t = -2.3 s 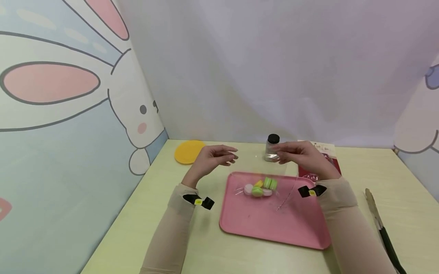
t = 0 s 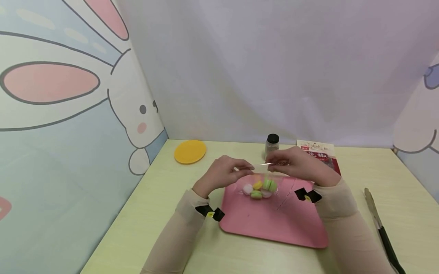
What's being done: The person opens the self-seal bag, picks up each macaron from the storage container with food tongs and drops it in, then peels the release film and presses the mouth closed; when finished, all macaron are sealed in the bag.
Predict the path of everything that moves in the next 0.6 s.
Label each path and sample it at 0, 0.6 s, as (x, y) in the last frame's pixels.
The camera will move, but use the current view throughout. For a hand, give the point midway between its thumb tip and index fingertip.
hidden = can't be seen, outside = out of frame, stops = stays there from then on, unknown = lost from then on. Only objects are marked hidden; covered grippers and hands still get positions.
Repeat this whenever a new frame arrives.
left hand: (253, 174) (246, 169)
right hand: (270, 170) (281, 165)

